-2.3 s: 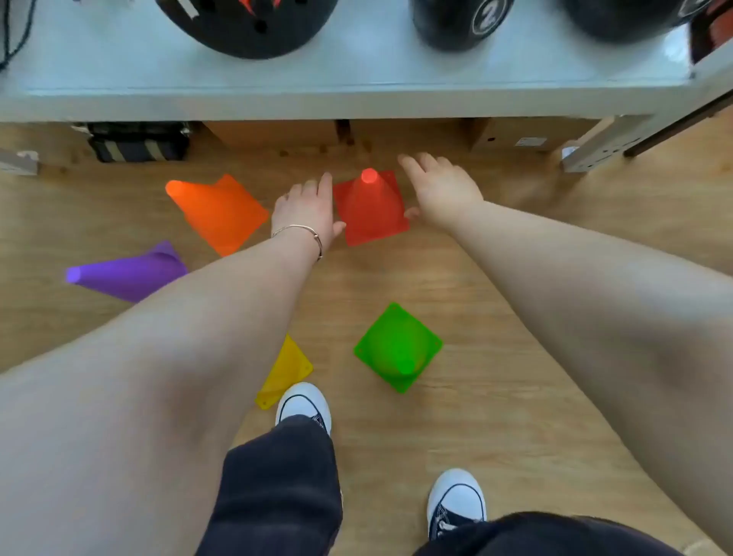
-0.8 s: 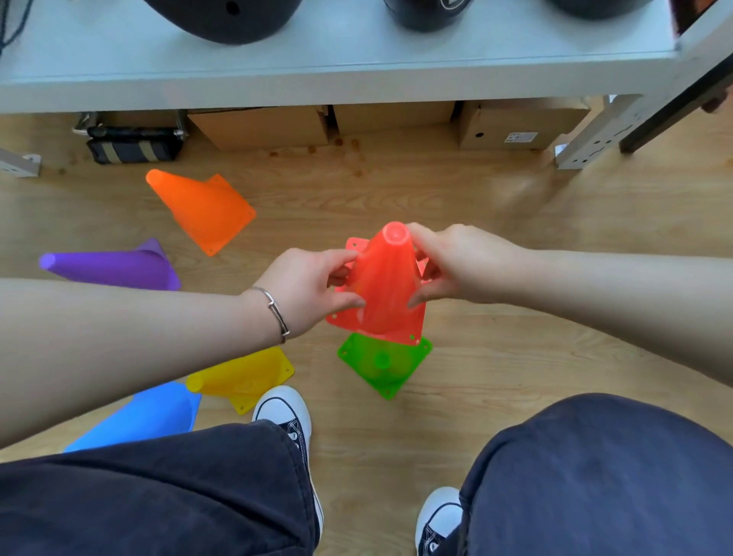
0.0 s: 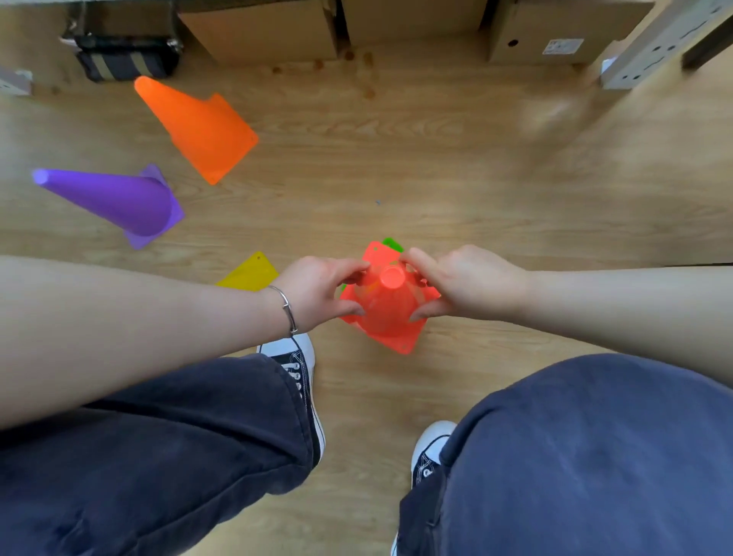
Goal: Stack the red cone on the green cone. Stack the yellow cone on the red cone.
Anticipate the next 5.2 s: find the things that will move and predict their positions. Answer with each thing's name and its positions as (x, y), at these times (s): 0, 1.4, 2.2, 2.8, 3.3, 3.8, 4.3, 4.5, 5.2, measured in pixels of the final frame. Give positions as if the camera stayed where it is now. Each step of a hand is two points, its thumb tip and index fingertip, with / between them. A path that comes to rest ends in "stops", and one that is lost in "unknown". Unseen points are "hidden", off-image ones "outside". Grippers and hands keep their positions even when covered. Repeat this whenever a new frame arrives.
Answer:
red cone: (389, 298) (419, 214) (424, 203) (411, 166) (399, 173) stops
green cone: (392, 245) (419, 254) (437, 244) (450, 191) (442, 210) (442, 210) (442, 210) (442, 210) hidden
yellow cone: (249, 275) (249, 275) (249, 275) (249, 275) (249, 275) (249, 275) (249, 275) (249, 275) (239, 234)
left hand: (361, 310)/(370, 264) (402, 232)/(394, 195) (422, 219)/(398, 199) (397, 181)/(388, 149) (372, 159)/(360, 126) (240, 171)/(196, 126) (172, 292)/(146, 267) (209, 327)/(195, 297) (237, 255)/(208, 226)
right hand: (411, 318)/(408, 259) (433, 230)/(439, 183) (456, 199)/(427, 165) (429, 175)/(435, 142) (449, 129)/(451, 93) (318, 122)/(312, 78) (256, 248)/(235, 225) (259, 286)/(242, 254) (261, 239)/(237, 192)

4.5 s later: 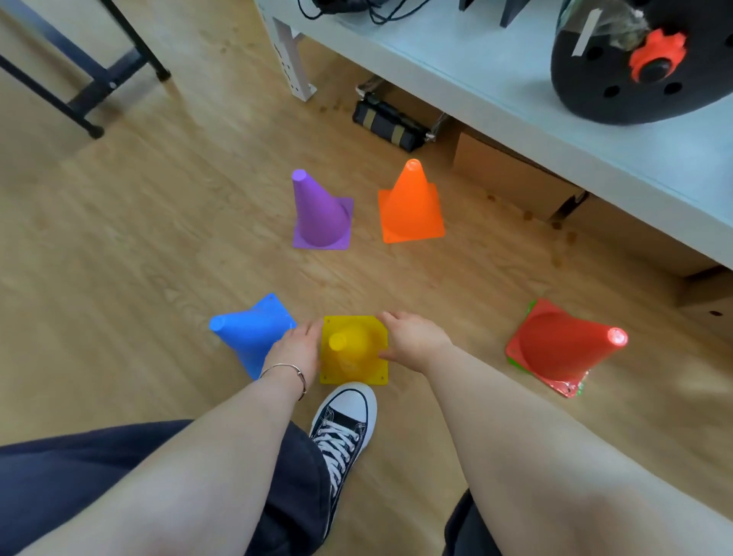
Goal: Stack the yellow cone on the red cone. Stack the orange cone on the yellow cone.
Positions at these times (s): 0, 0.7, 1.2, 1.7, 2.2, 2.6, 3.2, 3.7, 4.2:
yellow cone: (352, 349) (401, 308) (552, 266) (620, 321) (568, 351) (559, 347) (543, 356) stops
left hand: (313, 353)/(317, 320) (387, 322)/(377, 282) (540, 280)/(531, 227) (615, 332)/(616, 286) (562, 358)/(561, 320) (555, 357)/(550, 324) (544, 324)/(550, 282) (465, 247)/(463, 188) (386, 214)/(376, 166)
right hand: (378, 353)/(378, 315) (416, 324)/(420, 275) (570, 293)/(596, 228) (639, 345)/(664, 292) (582, 375)/(608, 336) (574, 371)/(599, 333) (638, 354)/(688, 310) (560, 277)/(595, 224) (476, 219)/(481, 172)

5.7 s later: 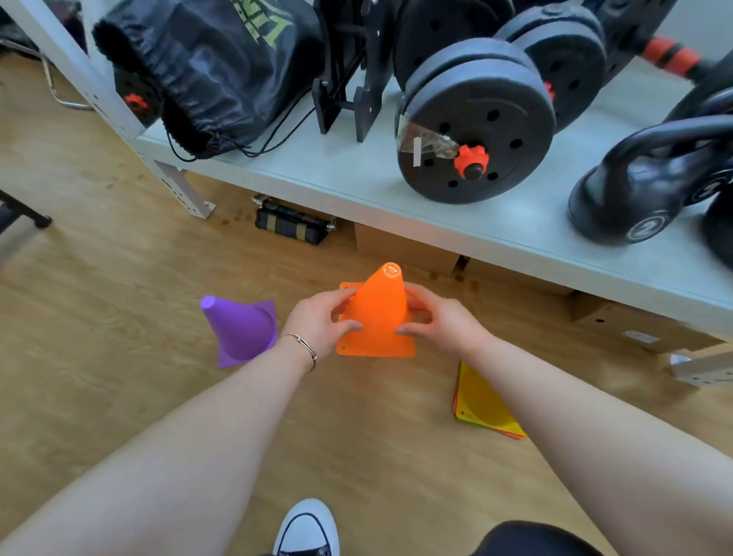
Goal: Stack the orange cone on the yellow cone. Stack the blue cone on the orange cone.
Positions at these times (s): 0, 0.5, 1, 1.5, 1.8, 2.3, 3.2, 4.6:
orange cone: (379, 313) (509, 318) (546, 381) (522, 400) (520, 398) (521, 402) (525, 415) (525, 415)
blue cone: hidden (262, 518) hidden hidden hidden hidden hidden (190, 492)
left hand: (360, 325)/(355, 289) (472, 332)/(467, 289) (514, 388)/(514, 341) (497, 408)/(492, 367) (501, 405)/(493, 365) (494, 398)/(487, 366) (346, 329)/(321, 278) (191, 510)/(159, 487)
right hand: (398, 334)/(398, 284) (520, 339)/(522, 276) (551, 401)/(557, 345) (524, 418)/(532, 365) (519, 416)/(529, 373) (522, 419)/(534, 376) (426, 331)/(433, 274) (218, 488)/(190, 444)

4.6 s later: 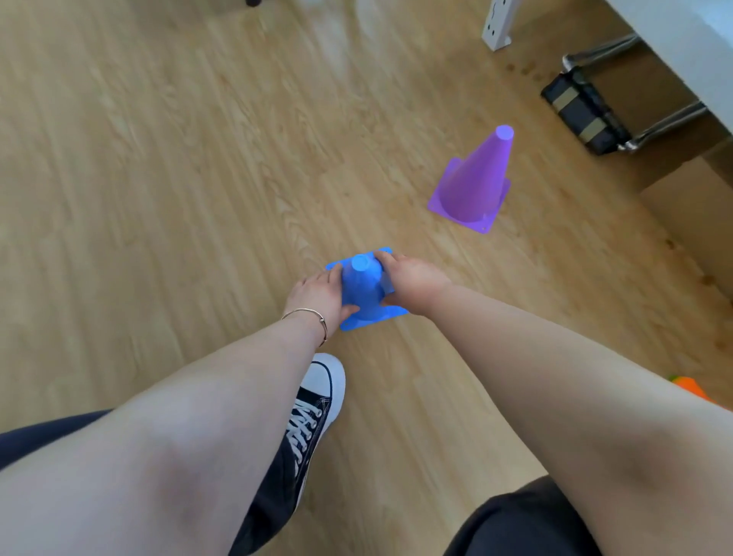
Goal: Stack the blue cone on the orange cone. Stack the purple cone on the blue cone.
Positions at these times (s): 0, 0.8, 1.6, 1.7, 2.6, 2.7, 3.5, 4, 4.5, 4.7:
blue cone: (365, 289) (546, 266) outside outside (723, 450) (717, 449) (712, 439) stops
left hand: (354, 302)/(337, 266) (520, 275)/(529, 228) outside outside (717, 451)/outside (710, 451)/(730, 419) outside (716, 198)/outside (510, 99)/(546, 37) (455, 145)/(485, 94)
right hand: (384, 303)/(379, 252) (563, 290)/(578, 237) outside outside outside outside outside outside (610, 197)/(671, 146) (554, 196)/(600, 154)

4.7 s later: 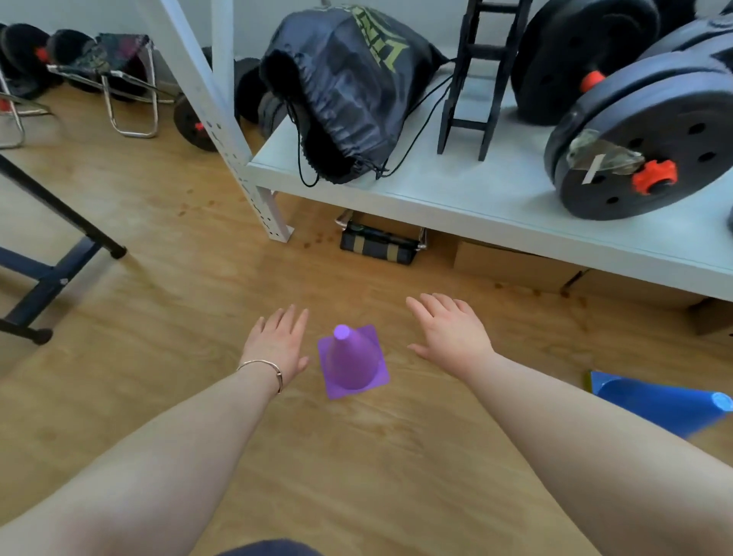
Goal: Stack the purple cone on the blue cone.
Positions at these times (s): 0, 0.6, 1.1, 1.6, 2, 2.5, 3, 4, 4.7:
purple cone: (352, 359) (347, 357) (357, 367) (405, 383) (459, 379) (657, 331) outside (688, 430) (655, 419)
left hand: (311, 353)/(304, 305) (335, 371)/(322, 346) (348, 383)/(339, 350) (389, 394)/(390, 355) (443, 389)/(446, 343) (607, 345)/(621, 292) outside (658, 439)/(649, 393) (614, 431)/(603, 388)
right hand: (408, 344)/(410, 296) (364, 372)/(363, 335) (373, 383)/(367, 345) (416, 392)/(409, 354) (470, 388)/(460, 346) (660, 355)/(652, 293) outside (694, 451)/(690, 398) (691, 453)/(681, 413)

